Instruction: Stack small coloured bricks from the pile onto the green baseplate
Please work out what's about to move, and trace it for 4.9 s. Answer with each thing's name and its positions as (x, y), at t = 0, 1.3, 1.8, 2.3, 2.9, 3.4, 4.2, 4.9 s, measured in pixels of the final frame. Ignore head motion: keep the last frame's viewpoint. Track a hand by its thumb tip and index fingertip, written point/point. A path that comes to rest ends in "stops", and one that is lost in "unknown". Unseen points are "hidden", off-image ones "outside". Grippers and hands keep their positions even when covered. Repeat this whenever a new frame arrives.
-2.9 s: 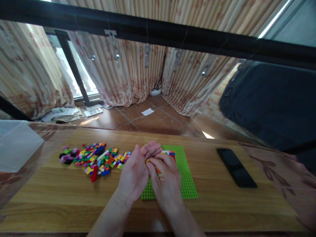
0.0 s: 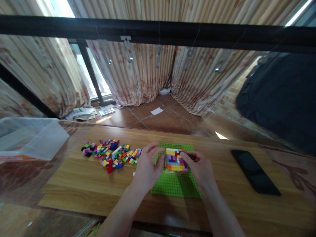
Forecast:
small dark green brick: hidden hidden (173, 159) (190, 152) (186, 152) stops
left hand: (160, 156)/(165, 151) (160, 154)/(159, 153) (171, 157)/(169, 155) (169, 156)/(168, 154) stops
right hand: (182, 152)/(185, 154) (190, 150)/(188, 150) (173, 162)/(168, 157) (189, 154)/(188, 151) (188, 154)/(185, 153) stops

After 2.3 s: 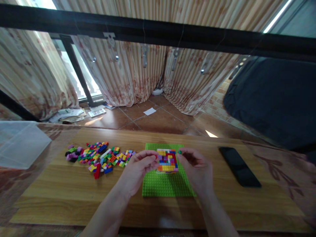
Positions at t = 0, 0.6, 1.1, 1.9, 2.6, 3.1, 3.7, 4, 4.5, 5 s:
left hand: (158, 157)/(157, 155) (157, 155)/(155, 154) (157, 155)/(155, 154) (157, 156)/(156, 155) (158, 157)/(156, 155) (162, 159)/(159, 155) (161, 157)/(158, 155) (162, 157)/(161, 157) (165, 160)/(164, 156) (165, 163)/(163, 158)
right hand: (179, 155)/(178, 152) (178, 154)/(176, 153) (177, 155)/(176, 153) (176, 154)/(175, 154) (177, 154)/(175, 153) (175, 153)/(177, 153) (184, 149)/(184, 150) (169, 159)/(167, 157) (164, 163)/(158, 161) (161, 165)/(157, 164)

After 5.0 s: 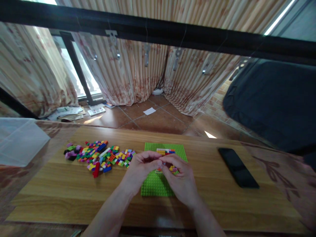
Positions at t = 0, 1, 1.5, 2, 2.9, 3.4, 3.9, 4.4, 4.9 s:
long white brick: hidden hidden hidden hidden hidden (127, 177) (128, 177) (125, 180) (145, 160)
left hand: (165, 162)/(162, 158) (160, 157)/(159, 157) (161, 158)/(160, 157) (161, 158)/(160, 158) (154, 154)/(153, 153) (124, 143)/(125, 141) (115, 143)/(117, 141) (119, 146)/(121, 142) (142, 150)/(142, 152)
right hand: (161, 164)/(157, 163) (177, 158)/(176, 157) (175, 158)/(175, 157) (176, 157)/(174, 157) (187, 151)/(185, 151) (144, 177)/(137, 180) (132, 177)/(125, 176) (128, 180)/(125, 181) (144, 164)/(142, 163)

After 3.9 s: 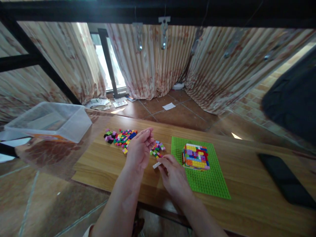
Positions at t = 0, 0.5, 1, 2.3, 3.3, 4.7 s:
long white brick: (157, 165) (152, 167) (175, 152) (157, 167) (157, 167) hidden
small pink brick: hidden hidden hidden (163, 149) (213, 143) (196, 152)
left hand: (151, 132)/(152, 130) (154, 134)/(155, 131) (178, 141)/(176, 143) (166, 141)/(166, 143) (178, 145)/(176, 143) (184, 149)/(182, 149)
right hand: (161, 165)/(155, 163) (157, 167)/(154, 168) (178, 155)/(176, 154) (168, 153)/(164, 153) (212, 146)/(210, 144) (199, 151)/(194, 149)

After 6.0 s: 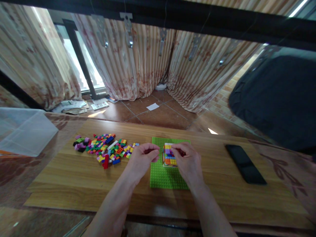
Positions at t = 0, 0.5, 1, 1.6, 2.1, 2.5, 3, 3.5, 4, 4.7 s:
small orange brick: hidden (159, 152) (164, 152) (181, 144) hidden hidden hidden hidden hidden hidden
right hand: (173, 148)/(170, 149) (176, 147)/(172, 147) (166, 154)/(162, 153) (181, 147)/(179, 146) (177, 150)/(172, 149) (173, 151)/(169, 149) (178, 148)/(175, 148) (176, 148)/(174, 150) (176, 148)/(173, 151) (180, 145)/(176, 148)

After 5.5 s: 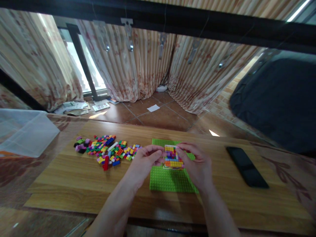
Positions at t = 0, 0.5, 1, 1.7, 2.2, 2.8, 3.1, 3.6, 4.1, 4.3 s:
long red brick: (106, 163) (106, 163) (106, 163) (106, 163) (106, 163) (103, 164) (101, 165) (125, 163) (155, 160) (166, 155)
left hand: (166, 152)/(165, 151) (164, 152)/(164, 151) (164, 152)/(163, 151) (164, 153)/(163, 151) (163, 152)/(162, 151) (123, 144)/(125, 143) (106, 155)/(106, 157) (109, 159)/(109, 160) (155, 150)/(154, 150) (164, 153)/(162, 149)
right hand: (179, 149)/(176, 149) (176, 152)/(174, 151) (177, 152)/(176, 149) (175, 150)/(175, 148) (176, 148)/(177, 146) (186, 147)/(185, 145) (185, 147)/(184, 146) (185, 145)/(183, 146) (188, 144)/(184, 144) (189, 145)/(184, 145)

